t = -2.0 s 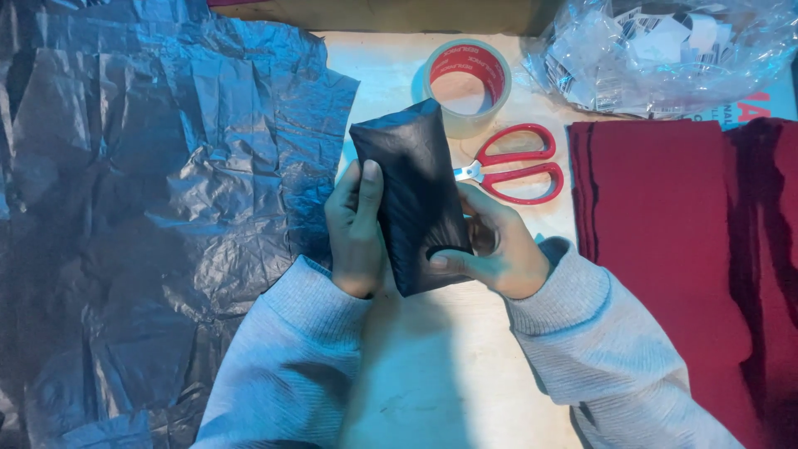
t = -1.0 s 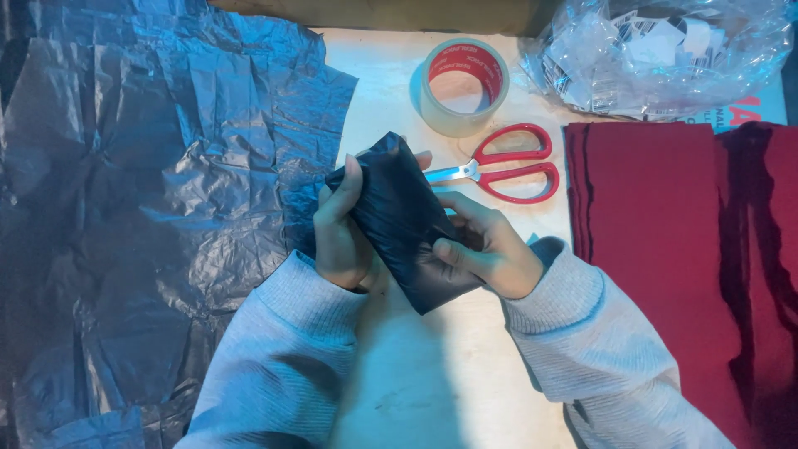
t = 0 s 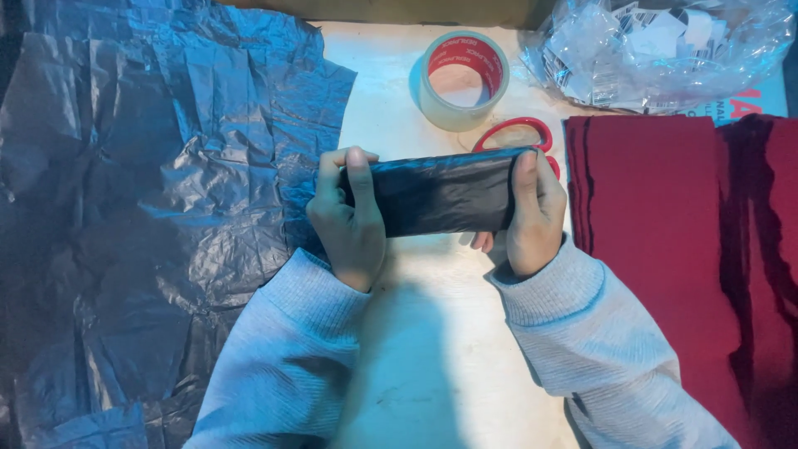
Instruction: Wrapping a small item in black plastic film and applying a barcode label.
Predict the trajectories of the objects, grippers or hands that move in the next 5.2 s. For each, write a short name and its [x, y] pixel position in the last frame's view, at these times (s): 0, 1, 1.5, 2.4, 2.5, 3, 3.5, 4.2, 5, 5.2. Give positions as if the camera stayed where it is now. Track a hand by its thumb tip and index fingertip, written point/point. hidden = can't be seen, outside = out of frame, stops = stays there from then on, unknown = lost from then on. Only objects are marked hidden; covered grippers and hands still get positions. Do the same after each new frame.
small package wrapped in black plastic: [439, 193] [431, 197] [448, 233] [441, 255] [436, 241] [437, 221] [427, 218] [435, 212] [445, 195] [447, 194]
left hand: [348, 155]/[371, 163] [394, 175]/[409, 160] [427, 203]/[439, 185] [412, 184]/[415, 223] [391, 174]/[402, 216] [271, 165]/[317, 141] [354, 167]/[379, 153] [305, 162]/[318, 141] [424, 186]/[420, 169] [429, 190]/[423, 168]
right hand: [534, 159]/[496, 178] [494, 191]/[454, 178] [496, 174]/[459, 187] [478, 191]/[458, 222] [461, 202]/[451, 192] [465, 217]/[449, 181] [439, 227]/[441, 204] [421, 248]/[435, 184] [458, 207]/[452, 170] [460, 209]/[454, 176]

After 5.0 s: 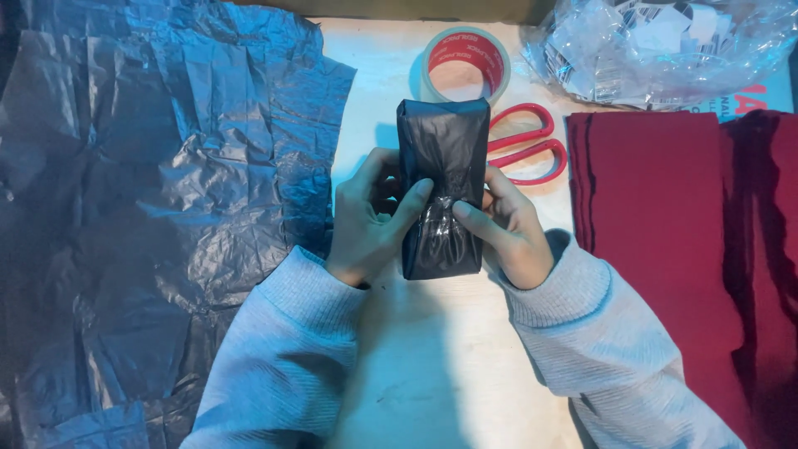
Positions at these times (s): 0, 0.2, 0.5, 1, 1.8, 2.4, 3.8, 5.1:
small package wrapped in black plastic: [443, 190] [445, 189] [444, 192] [444, 180] [448, 201] [410, 223] [439, 226] [425, 231]
left hand: [421, 180]/[417, 164] [426, 184]/[420, 162] [439, 200]/[426, 156] [377, 180]/[415, 140] [317, 159]/[339, 127] [382, 160]/[391, 144] [437, 186]/[420, 204] [402, 171]/[382, 192]
right hand: [456, 202]/[450, 164] [458, 203]/[452, 170] [461, 201]/[454, 177] [448, 194]/[443, 193] [531, 162]/[521, 140] [423, 236]/[419, 173] [455, 192]/[477, 213] [473, 183]/[479, 185]

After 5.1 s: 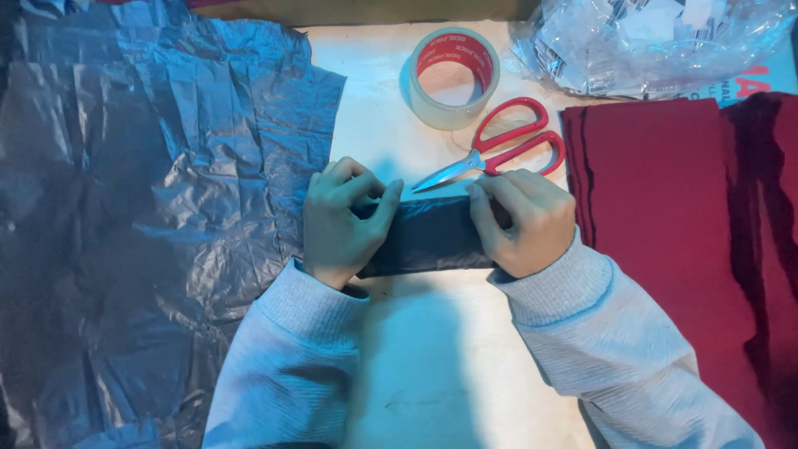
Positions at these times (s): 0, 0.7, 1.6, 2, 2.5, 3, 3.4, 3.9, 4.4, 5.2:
white barcode label: hidden hidden outside outside outside [466, 99] [433, 169] [423, 186] [438, 191] [441, 192]
left hand: [399, 177]/[380, 199] [398, 169]/[385, 193] [390, 168]/[385, 191] [391, 169]/[388, 191] [391, 169]/[384, 193] [393, 166]/[400, 183] [402, 180]/[410, 181] [393, 169]/[399, 189] [435, 202]/[417, 166] [417, 189]/[429, 182]
right hand: [471, 186]/[476, 188] outside/[651, 6] outside outside outside [480, 116]/[475, 108] [441, 180]/[451, 140] [422, 200]/[425, 179] [436, 178]/[449, 166] [448, 194]/[456, 173]

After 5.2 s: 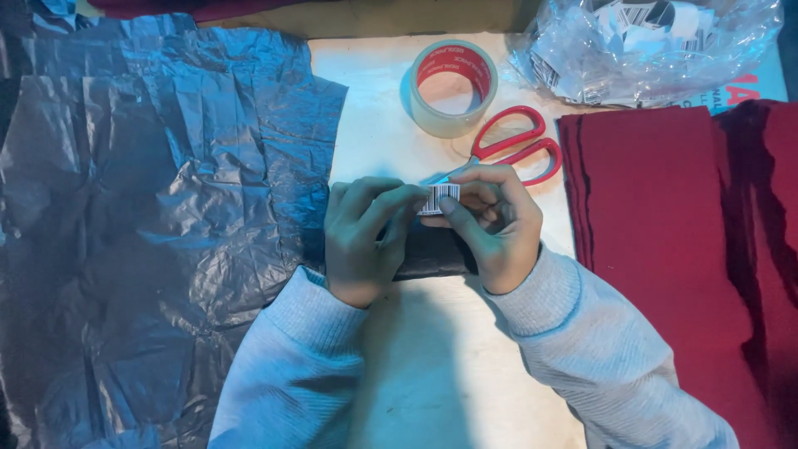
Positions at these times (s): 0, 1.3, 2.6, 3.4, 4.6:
white barcode label: [436, 200] [398, 204] stops
left hand: [413, 196]/[424, 189] [416, 204]/[414, 175] stops
right hand: [444, 201]/[451, 181] [428, 212]/[423, 201] [428, 213]/[423, 206] stops

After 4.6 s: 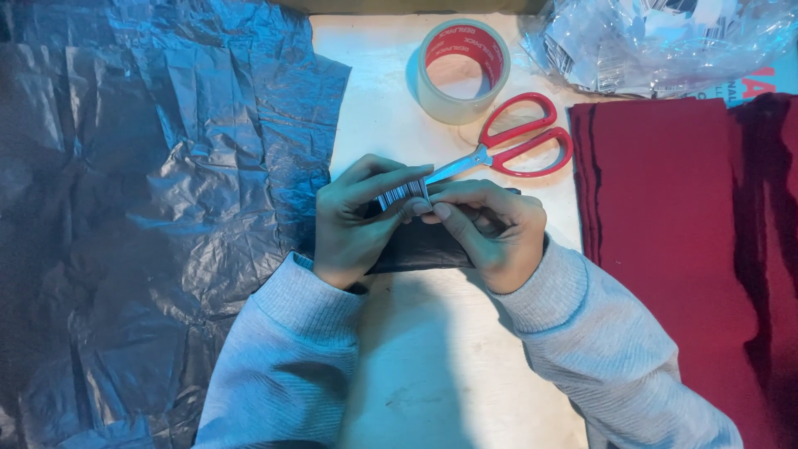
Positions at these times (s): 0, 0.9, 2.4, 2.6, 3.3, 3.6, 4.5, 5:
white barcode label: [403, 195] [405, 195] [404, 194] [404, 195] [406, 193] [417, 193] [431, 196] [410, 191]
left hand: [422, 196]/[425, 162] [425, 199]/[425, 166] [423, 197]/[425, 166] [424, 198]/[427, 167] [424, 196]/[424, 166] [425, 194]/[433, 164] [431, 206]/[450, 188] [419, 207]/[425, 159]

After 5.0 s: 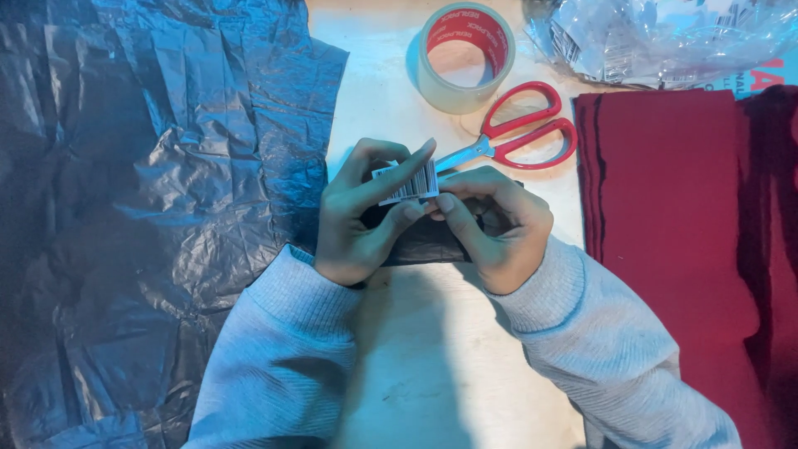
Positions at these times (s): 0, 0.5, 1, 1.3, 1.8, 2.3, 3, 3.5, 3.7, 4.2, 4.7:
white barcode label: [410, 182] [399, 190] [396, 189] [396, 190] [397, 191] [397, 191] [397, 192] [398, 192] [405, 189] [414, 189] [416, 190]
right hand: [444, 194]/[442, 184] [429, 200]/[425, 194] [432, 203]/[428, 198] [432, 204]/[428, 196] [431, 204]/[426, 199] [432, 203]/[428, 198] [434, 203]/[430, 200] [435, 203]/[430, 200] [436, 203]/[429, 203] stops

